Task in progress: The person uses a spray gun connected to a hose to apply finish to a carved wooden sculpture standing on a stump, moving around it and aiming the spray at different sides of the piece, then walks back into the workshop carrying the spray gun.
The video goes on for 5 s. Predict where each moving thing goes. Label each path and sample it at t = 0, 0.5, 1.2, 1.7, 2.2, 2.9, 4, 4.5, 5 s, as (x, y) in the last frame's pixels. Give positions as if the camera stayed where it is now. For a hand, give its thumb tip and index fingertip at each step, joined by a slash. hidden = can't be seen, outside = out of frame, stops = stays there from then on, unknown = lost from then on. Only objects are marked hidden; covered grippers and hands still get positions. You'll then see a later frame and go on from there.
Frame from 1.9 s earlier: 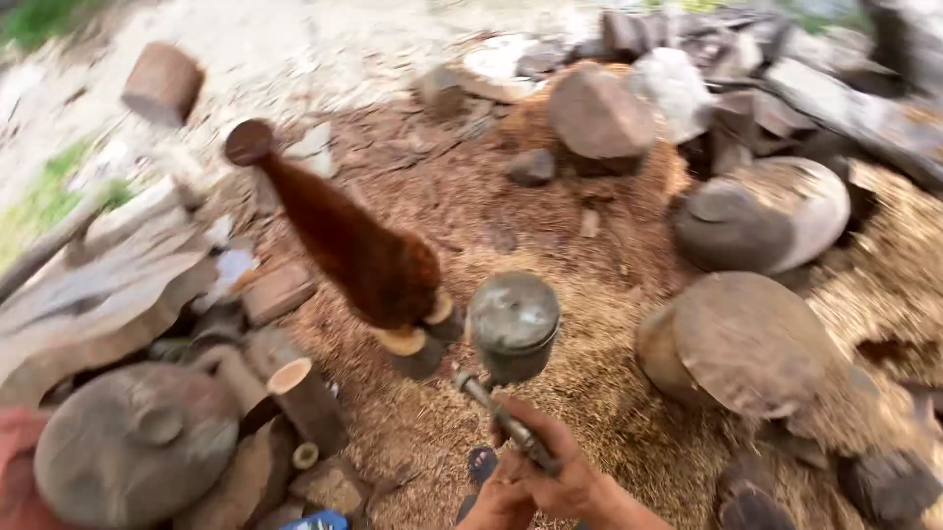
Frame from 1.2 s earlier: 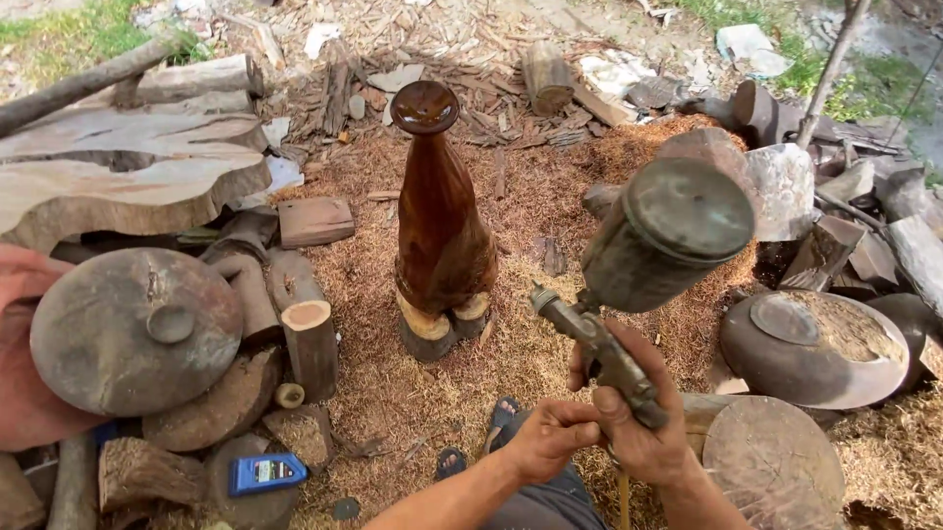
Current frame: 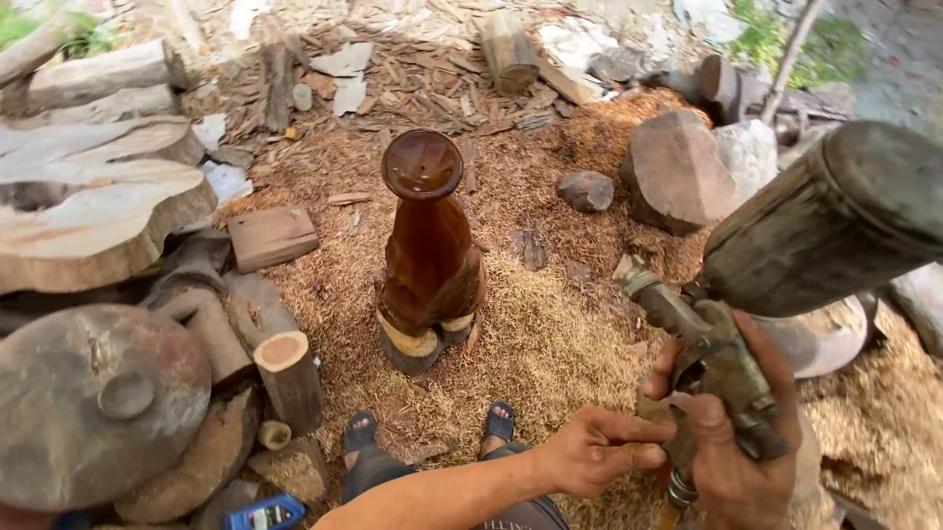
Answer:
metal spray gun with cup: (737, 309) (569, 355) (443, 226) (534, 346) (640, 408) (673, 434) (745, 222) (718, 252) (675, 338)
yellow air hose: hidden hidden outside outside outside outside (817, 420) (800, 428) (739, 516)
left hand: (650, 455)/(666, 442) outside (388, 454)/(415, 430) (354, 430)/(378, 407) (358, 442)/(381, 416) (354, 445)/(377, 409) (510, 493)/(486, 453) (523, 490)/(499, 451) (497, 513)/(476, 467)
right hand: (695, 397)/(734, 319) (505, 483)/(560, 378) (391, 350)/(458, 218) (449, 491)/(520, 361) (523, 500)/(617, 426) outside/(651, 472) (746, 295)/(739, 239) (736, 330)/(726, 278) (673, 419)/(674, 366)

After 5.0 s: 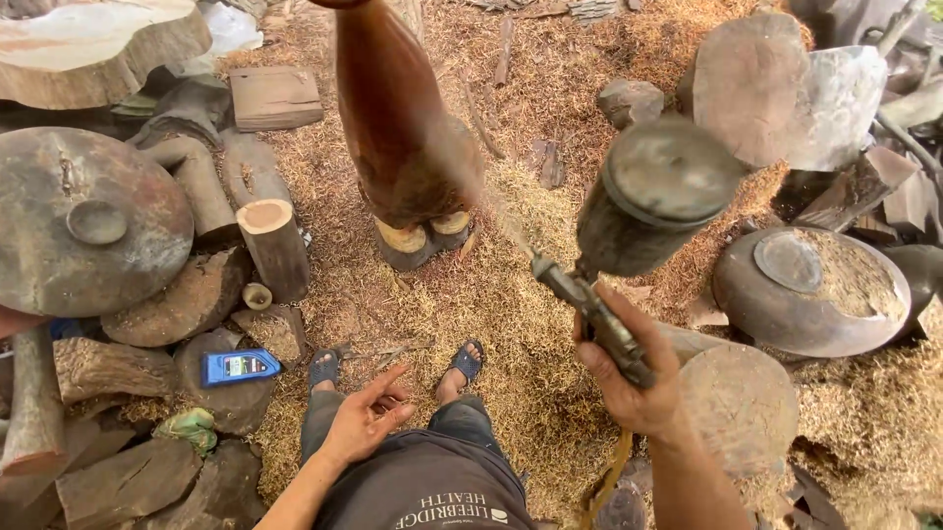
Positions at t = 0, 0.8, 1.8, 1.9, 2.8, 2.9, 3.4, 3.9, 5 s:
metal spray gun with cup: (611, 265) (314, 371) (231, 267) (267, 260) (370, 317) (372, 322) (345, 315) (354, 281) (498, 310)
yellow air hose: (611, 474) outside (96, 466) (145, 463) (238, 443) (259, 460) (238, 453) (286, 437) (478, 484)
left hand: (409, 412)/(402, 367) (207, 423)/(224, 381) (178, 442)/(198, 395) (176, 441)/(196, 394) (203, 452)/(226, 409) (206, 454)/(230, 411) (213, 462)/(236, 413) (204, 465)/(223, 423) (344, 458)/(343, 420)
right hand: (580, 357)/(599, 298) (254, 430)/(269, 405) (189, 308)/(206, 280) (217, 302)/(244, 270) (313, 354)/(342, 334) (318, 358)/(348, 334) (290, 353)/(319, 329) (314, 319)/(336, 294) (472, 353)/(487, 322)

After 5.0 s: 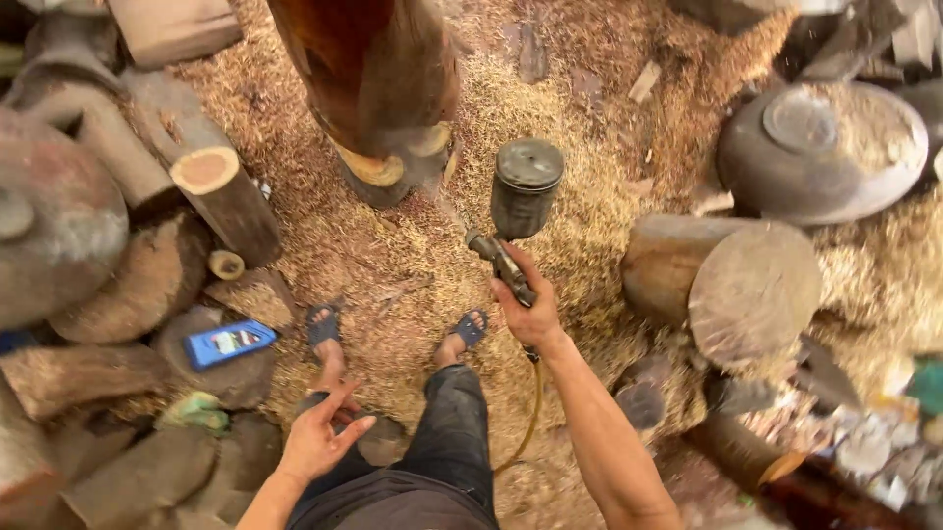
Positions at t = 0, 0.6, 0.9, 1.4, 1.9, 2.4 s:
metal spray gun with cup: (514, 228) (628, 115) (618, 131) (607, 139) (761, 74) outside
yellow air hose: (530, 424) (646, 332) (655, 344) (661, 334) (671, 307) (726, 72)
left hand: (372, 423)/(360, 383) (483, 417)/(460, 374) (491, 421)/(463, 377) (495, 406)/(469, 367) (525, 362)/(505, 323) (660, 283)/(650, 254)
right hand: (494, 284)/(505, 245) (603, 185)/(616, 138) (597, 191)/(602, 148) (594, 208)/(600, 160) (699, 148)/(742, 103) outside

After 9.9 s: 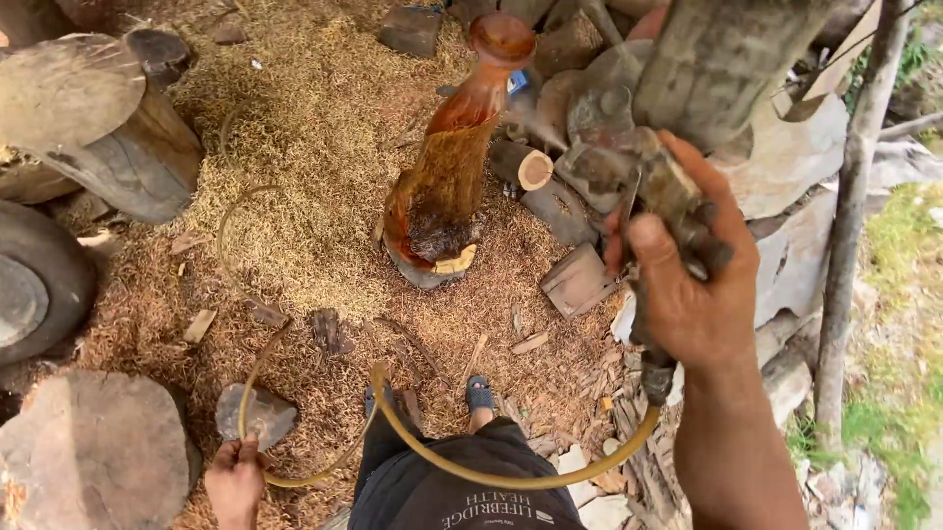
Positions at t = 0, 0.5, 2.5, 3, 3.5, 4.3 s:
metal spray gun with cup: (678, 147) (683, 115) (833, 77) (714, 127) (778, 93) (724, 180)
yellow air hose: (377, 386) (339, 364) (763, 243) (648, 332) (538, 370) (469, 402)
left hand: (250, 437)/(260, 451) (209, 408)/(216, 423) unknown
right hand: (647, 220)/(674, 148) (633, 156)/(688, 100) (846, 114)/(820, 71) (717, 158)/(702, 132) (788, 148)/(769, 109) (711, 242)/(715, 198)

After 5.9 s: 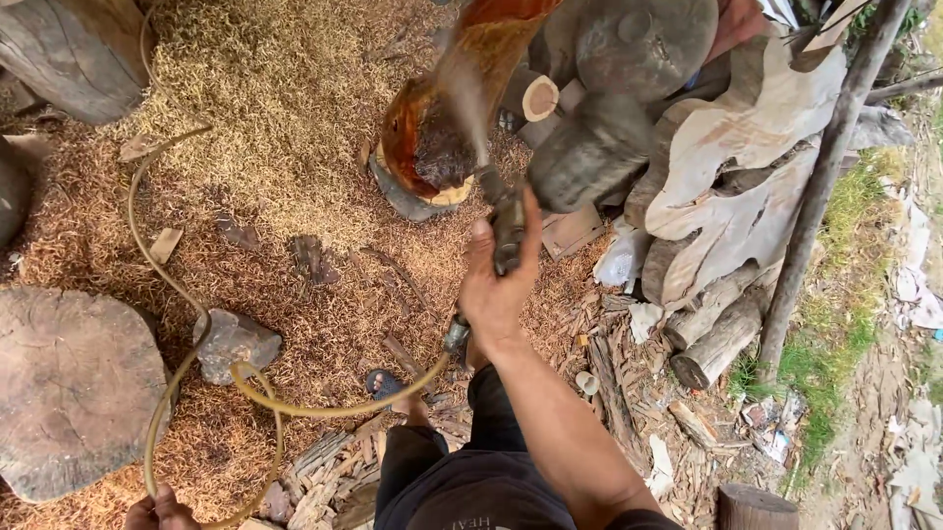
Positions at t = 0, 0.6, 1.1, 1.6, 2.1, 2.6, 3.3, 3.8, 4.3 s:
metal spray gun with cup: (542, 188) (547, 159) (491, 200) (512, 207) (527, 230) (560, 226) (673, 209) (619, 187) (689, 90)
yellow air hose: (240, 371) (258, 350) (235, 384) (242, 365) (307, 372) (345, 358) (412, 334) (500, 331) (667, 220)
left hand: (157, 483)/(166, 480) (181, 470)/(187, 488) (177, 499)/(187, 515) (161, 492)/(169, 512) (240, 458)/(242, 475) (264, 441)/(262, 460) (298, 426)/(300, 443) (382, 452)/(385, 470) unknown
right hand: (482, 223)/(523, 185) (485, 198)/(531, 163) (445, 234)/(478, 203) (463, 237)/(499, 211) (494, 265)/(517, 238) (528, 265)/(547, 239) (629, 262)/(662, 229) (617, 224)/(618, 199) (698, 138)/(697, 107)

